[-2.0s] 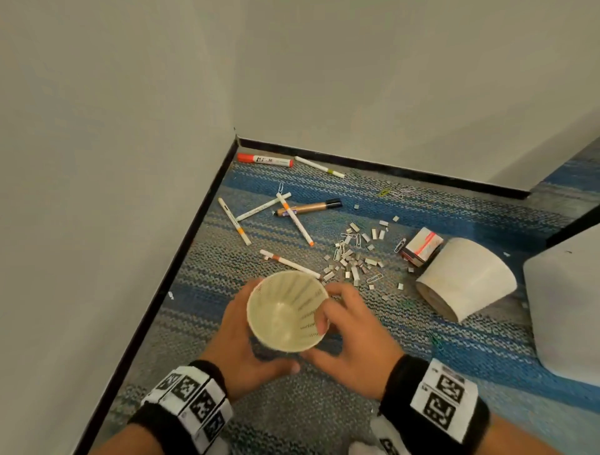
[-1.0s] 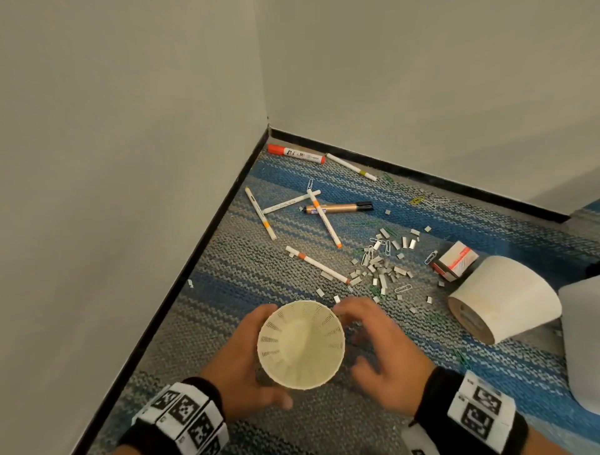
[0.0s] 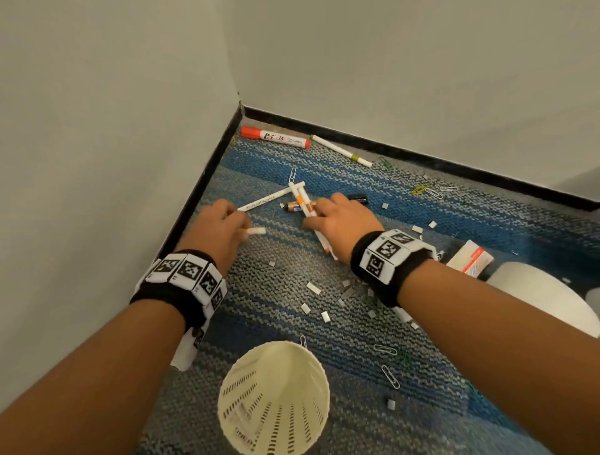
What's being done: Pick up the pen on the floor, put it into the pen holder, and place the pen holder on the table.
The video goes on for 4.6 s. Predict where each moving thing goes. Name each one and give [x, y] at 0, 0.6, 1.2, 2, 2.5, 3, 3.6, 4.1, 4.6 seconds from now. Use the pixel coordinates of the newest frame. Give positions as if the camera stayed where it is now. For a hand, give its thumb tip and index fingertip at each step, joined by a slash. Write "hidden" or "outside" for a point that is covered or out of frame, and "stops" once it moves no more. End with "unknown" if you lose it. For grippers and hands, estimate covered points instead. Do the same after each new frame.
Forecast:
white pen with yellow band: [249, 231] [219, 281] [290, 368] stops
white pen with brown ends: [317, 220] [358, 233] [264, 378] [264, 378] [264, 378] [264, 378] [264, 378] hidden hidden
white pen with orange ends: [309, 218] [325, 247] [251, 411] stops
white pen with pale green band: [267, 199] [267, 199] [267, 199] [277, 194] [284, 193] [232, 195] hidden hidden hidden
copper marker with black cap: [321, 203] [321, 203] [321, 203] [306, 206] [308, 174] [299, 263] [270, 397] stops
left hand: [243, 237]/[245, 230] [214, 277]/[210, 224] [228, 395]/[238, 383] [251, 211]/[246, 212] [273, 201]/[276, 175] [249, 215]/[221, 107] [240, 295]/[232, 293] [239, 189]/[238, 162] [278, 167]/[285, 159]
right hand: [322, 225]/[303, 215] [322, 250]/[312, 236] [272, 376]/[265, 346] [321, 208]/[307, 199] [308, 179]/[309, 163] [294, 259]/[303, 190] [316, 259]/[311, 261] [340, 203]/[342, 156] [348, 177]/[348, 157]

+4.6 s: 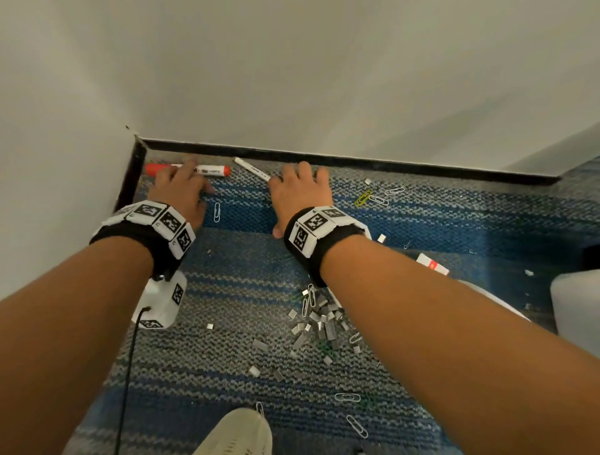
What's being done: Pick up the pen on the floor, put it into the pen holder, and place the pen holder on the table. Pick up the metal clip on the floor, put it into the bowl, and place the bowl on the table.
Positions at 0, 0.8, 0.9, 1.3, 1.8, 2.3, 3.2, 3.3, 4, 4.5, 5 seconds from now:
cream perforated pen holder: [238, 435] [238, 435] [238, 435] [238, 435] [231, 444] outside hidden hidden hidden hidden hidden
white marker with red cap: [187, 171] [123, 287] [106, 341] outside hidden hidden hidden hidden hidden hidden hidden
white pen with olive band: [261, 174] [251, 272] [227, 308] outside outside outside hidden hidden hidden hidden hidden
left hand: [198, 205]/[206, 193] [138, 293]/[112, 219] [123, 346]/[65, 277] outside outside unknown
right hand: [278, 203]/[275, 178] [255, 305]/[233, 221] [241, 342]/[201, 249] outside outside unknown

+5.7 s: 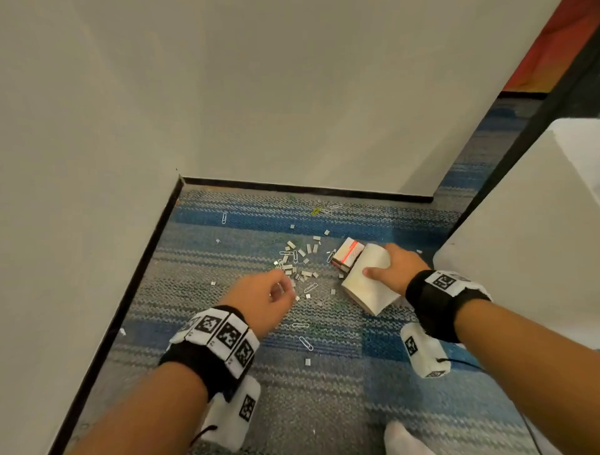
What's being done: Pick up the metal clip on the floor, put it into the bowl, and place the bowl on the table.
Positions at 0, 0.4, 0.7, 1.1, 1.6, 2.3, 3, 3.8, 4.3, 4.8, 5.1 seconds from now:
white bowl: [373, 280] [301, 322] [251, 399] [258, 399] stops
bunch of metal staple pieces: [293, 265] [293, 265] [293, 265] [293, 265] [293, 265] [293, 265] [293, 265] [290, 280] [292, 280] [294, 284] [290, 276]
left hand: [296, 289]/[292, 294] [263, 288]/[263, 297] [239, 316]/[240, 317] [240, 336]/[237, 342] [231, 318]/[234, 314] [234, 300]/[242, 294] [275, 295]/[272, 276] [284, 289]/[287, 274] [259, 273]/[259, 282] [276, 285]/[266, 274] [264, 278]/[260, 277]
right hand: [363, 270]/[380, 250] [302, 360]/[292, 333] [271, 420]/[274, 428] [298, 353]/[291, 350] [307, 323]/[299, 333] [266, 309]/[262, 306] [300, 276]/[297, 281] [295, 283]/[297, 280] [305, 268]/[304, 266] [294, 275]/[297, 270] [291, 276]/[293, 267]

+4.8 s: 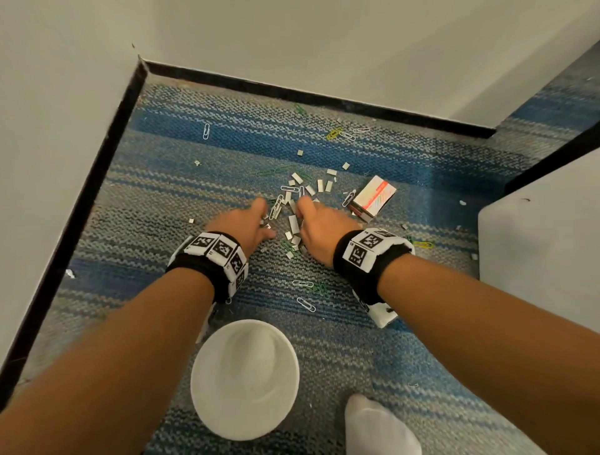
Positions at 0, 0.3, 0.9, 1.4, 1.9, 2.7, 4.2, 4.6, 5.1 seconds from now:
bunch of metal staple pieces: [297, 230] [293, 219] [256, 338] [256, 373] [262, 356] stops
left hand: [274, 229]/[260, 214] [258, 219]/[253, 218] [254, 346]/[243, 356] [238, 366]/[260, 330] [219, 273]/[226, 254] [241, 277]/[239, 258] [264, 253]/[260, 251] [233, 288]/[231, 296] [217, 354]/[232, 360]
right hand: [299, 220]/[303, 213] [294, 220]/[297, 208] [259, 347]/[248, 339] [263, 348]/[240, 350] [330, 253]/[318, 251] [317, 243]/[315, 239] [285, 262]/[287, 260] [271, 313]/[263, 334] [222, 387]/[212, 376]

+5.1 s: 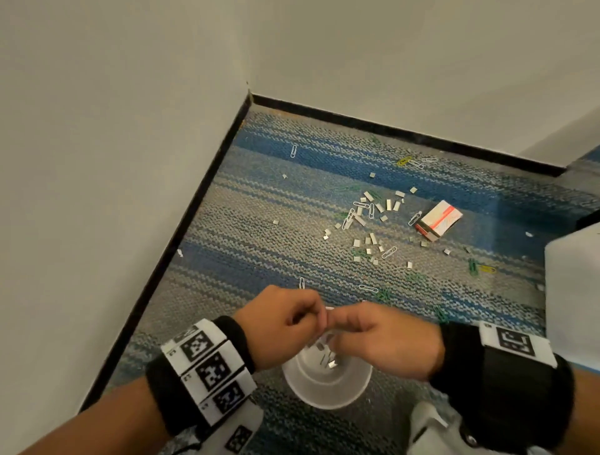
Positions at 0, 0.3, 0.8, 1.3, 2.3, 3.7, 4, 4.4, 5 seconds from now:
white paper clip: hidden hidden hidden hidden [351, 218] [351, 218] [352, 219] [352, 223] [337, 228]
left hand: [315, 321]/[324, 329] [321, 324]/[342, 294] [280, 217]/[284, 212] [280, 219]/[280, 219] [333, 223]/[340, 229] [326, 211]/[328, 221] [348, 223]/[343, 215] [346, 232]/[342, 228] [328, 231]/[325, 225]
right hand: [321, 345]/[305, 341] [326, 335]/[317, 346] [353, 222]/[343, 223] [349, 210]/[337, 211] [372, 248]/[374, 241] [390, 231]/[386, 228] [362, 243]/[364, 236] [380, 234]/[383, 234] [375, 238]/[375, 239]

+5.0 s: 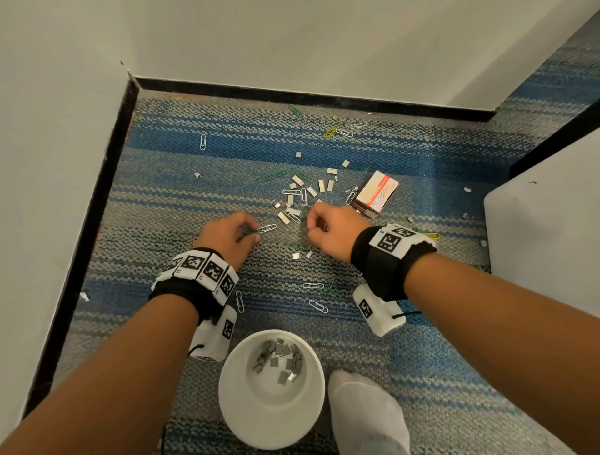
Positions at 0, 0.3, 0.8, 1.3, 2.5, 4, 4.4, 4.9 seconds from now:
white paper clip: [266, 228] [259, 228] [255, 223] [255, 223] [255, 223] [255, 223] hidden hidden
left hand: [258, 232]/[254, 226] [256, 236]/[254, 233] [251, 237]/[246, 228] [261, 241]/[261, 236] [275, 233]/[269, 239] [250, 264]/[253, 270] [274, 229]/[280, 229] [282, 211]/[280, 203]
right hand: [310, 230]/[310, 231] [288, 211]/[285, 210] [297, 204]/[298, 210] [293, 246]/[301, 246] [318, 254]/[320, 241] [266, 353]/[262, 366] [274, 395]/[251, 403] [358, 243]/[344, 242]

